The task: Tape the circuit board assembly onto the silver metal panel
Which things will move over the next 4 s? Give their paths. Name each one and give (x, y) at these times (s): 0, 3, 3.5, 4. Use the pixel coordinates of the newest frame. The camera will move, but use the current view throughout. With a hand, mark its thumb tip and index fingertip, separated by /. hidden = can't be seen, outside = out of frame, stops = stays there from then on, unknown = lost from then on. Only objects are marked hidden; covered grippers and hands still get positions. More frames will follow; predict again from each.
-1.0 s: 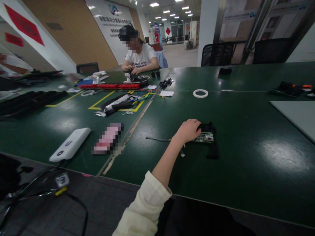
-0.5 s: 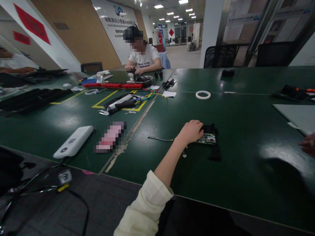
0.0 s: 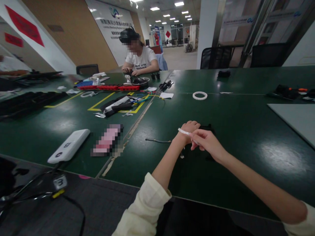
circuit board assembly in black frame: (208, 128) (206, 138) (203, 142) (208, 128)

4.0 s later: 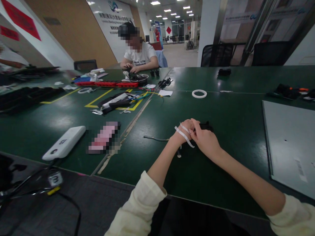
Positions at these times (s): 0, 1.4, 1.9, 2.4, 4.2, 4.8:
circuit board assembly in black frame: (206, 127) (204, 136) (204, 137) (204, 139) (205, 135) (210, 140)
silver metal panel: (293, 144) (290, 142) (284, 144) (275, 147) (236, 147) hidden
white tape strip: (186, 129) (190, 137) (190, 137) (191, 138) (190, 136) (196, 140)
left hand: (197, 130)/(200, 126) (205, 146)/(203, 123) (204, 145)/(206, 122) (204, 148)/(208, 123) (205, 145)/(209, 119) (208, 149)/(216, 124)
right hand: (191, 132)/(192, 121) (263, 129)/(270, 126) unknown

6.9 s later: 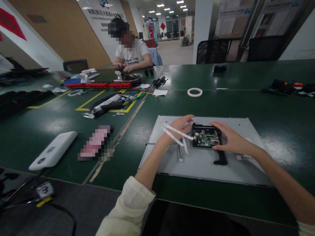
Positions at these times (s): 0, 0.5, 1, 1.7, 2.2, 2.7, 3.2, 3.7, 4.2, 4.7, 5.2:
white tape strip: (174, 138) (170, 136) (167, 135) (167, 135) (168, 136) (181, 142) (176, 137) (182, 141) (192, 138) stops
white tape strip: (179, 132) (175, 131) (173, 131) (174, 132) (174, 130) (187, 137) (205, 124) (215, 124) (219, 128) (218, 131) (218, 131)
left hand: (190, 125)/(195, 118) (185, 126)/(188, 125) (184, 130)/(186, 128) (182, 133)/(186, 131) (182, 129)/(184, 127) (199, 129)/(202, 128) (189, 125)/(193, 124) (198, 124)/(203, 120) (209, 127)/(211, 123) (209, 129)/(211, 125) (209, 129)/(211, 125)
right hand: (214, 147)/(211, 123) (214, 147)/(211, 125) (201, 154)/(192, 145) (189, 167)/(184, 150) (192, 169)/(186, 161) (203, 140)/(202, 131) (220, 133)/(219, 127) (228, 129)/(228, 127) (224, 131)/(225, 129) (225, 134)/(226, 131) (226, 137)/(225, 133)

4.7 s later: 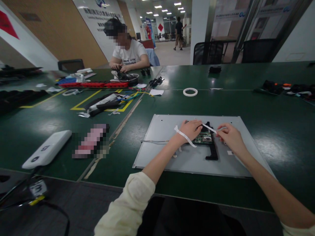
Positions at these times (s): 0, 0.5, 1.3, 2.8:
left hand: (202, 127)/(204, 124) (202, 128)/(204, 123) (202, 128)/(204, 123) (192, 115)/(192, 111)
right hand: (217, 131)/(218, 129) (218, 135)/(217, 131) (216, 133)/(216, 129) (203, 140)/(203, 144)

